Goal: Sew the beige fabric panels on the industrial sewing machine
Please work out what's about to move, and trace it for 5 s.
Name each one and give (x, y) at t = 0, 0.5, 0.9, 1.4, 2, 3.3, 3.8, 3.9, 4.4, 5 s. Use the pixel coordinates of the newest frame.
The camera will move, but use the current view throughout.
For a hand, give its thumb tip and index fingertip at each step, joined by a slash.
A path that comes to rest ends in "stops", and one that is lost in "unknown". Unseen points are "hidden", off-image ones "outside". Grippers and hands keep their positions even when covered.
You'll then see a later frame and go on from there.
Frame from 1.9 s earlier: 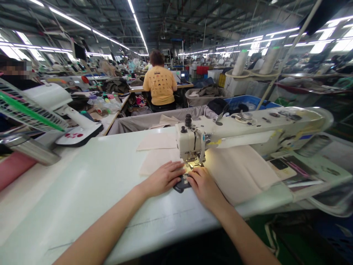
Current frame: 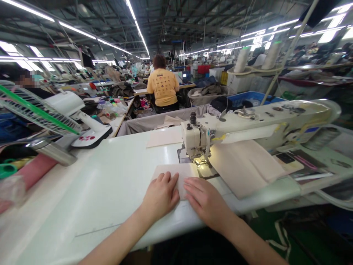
beige fabric panel: (176, 182) (178, 182) (178, 184) (174, 183) (175, 179) (169, 157) (169, 156) (169, 156) (166, 156) (164, 131)
left hand: (174, 189)/(178, 176) (179, 191)/(176, 170) (181, 192)/(173, 169) (196, 190)/(195, 172) (194, 186)/(194, 169) (187, 167)/(193, 161) (187, 167)/(193, 161) (186, 168)/(192, 162) (185, 170)/(190, 161) (184, 169)/(186, 160)
right hand: (191, 191)/(185, 184) (195, 184)/(191, 177) (196, 185)/(192, 182) (199, 185)/(193, 179) (197, 181)/(192, 175) (202, 174)/(198, 174) (217, 169)/(222, 171) (218, 169)/(223, 172) (218, 167)/(224, 175) (220, 164)/(224, 173)

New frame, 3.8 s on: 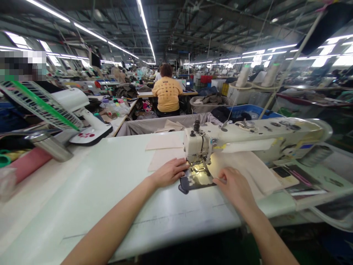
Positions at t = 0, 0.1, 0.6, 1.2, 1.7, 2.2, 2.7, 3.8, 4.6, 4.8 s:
beige fabric panel: (168, 160) (168, 160) (166, 161) (165, 135) stops
beige fabric panel: (243, 174) (242, 175) (239, 177) (238, 179) (191, 218) (181, 196) (180, 196) (178, 195) (173, 186) (174, 186)
left hand: (185, 174)/(192, 168) (185, 174)/(191, 168) (184, 176)/(188, 167) (183, 175)/(185, 166) (170, 232)/(188, 224) (164, 193)/(166, 191) (162, 194)/(155, 204) (164, 192)/(167, 180) (187, 191)/(190, 175) (188, 190)/(190, 175)
right hand: (216, 177)/(220, 180) (216, 178)/(221, 181) (216, 176)/(222, 185) (219, 172)/(222, 182) (199, 245)/(191, 219) (201, 201)/(198, 188) (199, 193)/(196, 191) (199, 193)/(195, 194) (195, 186)/(188, 181) (195, 186)/(189, 181)

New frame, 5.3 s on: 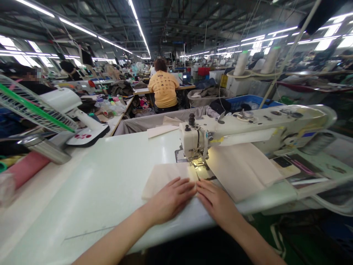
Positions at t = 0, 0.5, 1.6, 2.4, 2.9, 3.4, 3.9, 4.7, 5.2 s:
beige fabric panel: (171, 181) (167, 166) (162, 160) (170, 182) (173, 185) (172, 182) (172, 180) (168, 163) (166, 157)
left hand: (187, 198)/(197, 188) (185, 184)/(193, 178) (177, 172)/(180, 161) (169, 185)/(171, 176) (179, 189)/(179, 173) (188, 184)/(192, 170) (187, 184)/(191, 170) (185, 178)/(192, 173) (184, 168)/(191, 163)
right hand: (199, 193)/(192, 186) (195, 180)/(188, 178) (197, 184)/(193, 179) (195, 187)/(188, 181) (193, 189)/(186, 179) (194, 184)/(188, 175) (194, 186)/(189, 176) (193, 176)/(188, 175) (194, 179)/(189, 174)

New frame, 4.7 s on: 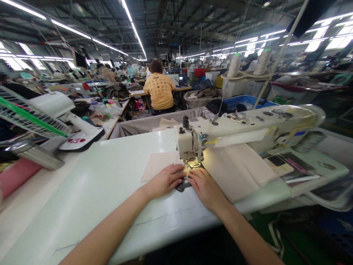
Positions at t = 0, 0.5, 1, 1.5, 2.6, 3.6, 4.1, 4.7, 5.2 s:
beige fabric panel: (164, 166) (162, 160) (160, 164) (164, 184) (145, 180) (154, 151) hidden hidden hidden
beige fabric panel: (235, 170) (235, 170) (235, 170) (235, 170) (235, 170) (234, 169) (232, 171) (177, 225) (176, 193)
left hand: (181, 180)/(188, 176) (180, 171)/(187, 166) (182, 180)/(179, 162) (188, 210)/(184, 182) (134, 181)/(123, 165) (166, 168)/(166, 158) (180, 185)/(187, 171) (153, 243)/(175, 223) (160, 193)/(160, 193)
right hand: (189, 179)/(184, 177) (190, 182)/(185, 177) (194, 180)/(189, 178) (195, 181)/(190, 179) (195, 181)/(191, 181) (222, 182)/(227, 183) (222, 179)/(222, 185) (212, 262)/(189, 228) (195, 189)/(197, 173)

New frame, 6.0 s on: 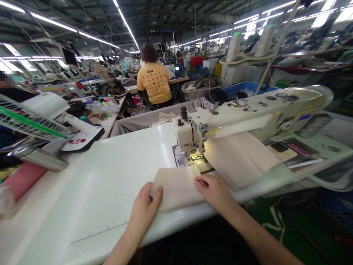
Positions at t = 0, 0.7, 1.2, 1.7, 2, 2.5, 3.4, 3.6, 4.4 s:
beige fabric panel: (179, 188) (177, 188) (170, 180) (170, 178) (170, 177) (166, 170) (162, 155) (162, 155) (154, 158)
left hand: (161, 187)/(157, 197) (162, 186)/(161, 178) (187, 182)/(189, 168) (186, 181)/(189, 167) (185, 180)/(189, 167) (187, 190)/(195, 180) (182, 165)/(187, 159) (181, 164)/(184, 154) (140, 156)/(132, 141)
right hand: (197, 182)/(194, 182) (197, 182)/(195, 185) (194, 178)/(187, 172) (193, 176)/(186, 171) (193, 178)/(187, 172) (198, 185)/(192, 179) (192, 175)/(188, 168) (192, 175)/(189, 168) (195, 178)/(191, 174)

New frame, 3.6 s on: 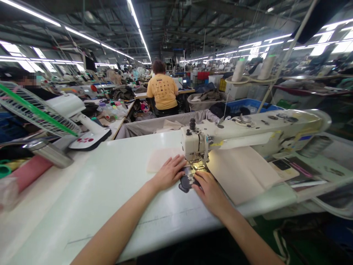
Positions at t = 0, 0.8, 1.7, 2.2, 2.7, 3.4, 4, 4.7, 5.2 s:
beige fabric panel: (167, 160) (160, 163) (176, 188) (174, 186) (174, 183) (170, 169) (168, 160) (164, 149) (163, 148)
beige fabric panel: (240, 173) (240, 173) (240, 173) (240, 173) (240, 173) (240, 173) (241, 172) (238, 171) (207, 207)
left hand: (184, 172)/(187, 162) (147, 159)/(141, 145) (172, 195)/(171, 178) (189, 192)/(191, 175) unknown
right hand: (195, 184)/(191, 177) (198, 187)/(194, 183) (193, 194)/(188, 181) (194, 192)/(190, 177) (194, 192)/(191, 177) (195, 185)/(190, 180) (215, 174)/(214, 173) (218, 169)/(217, 175) (190, 220)/(185, 229)

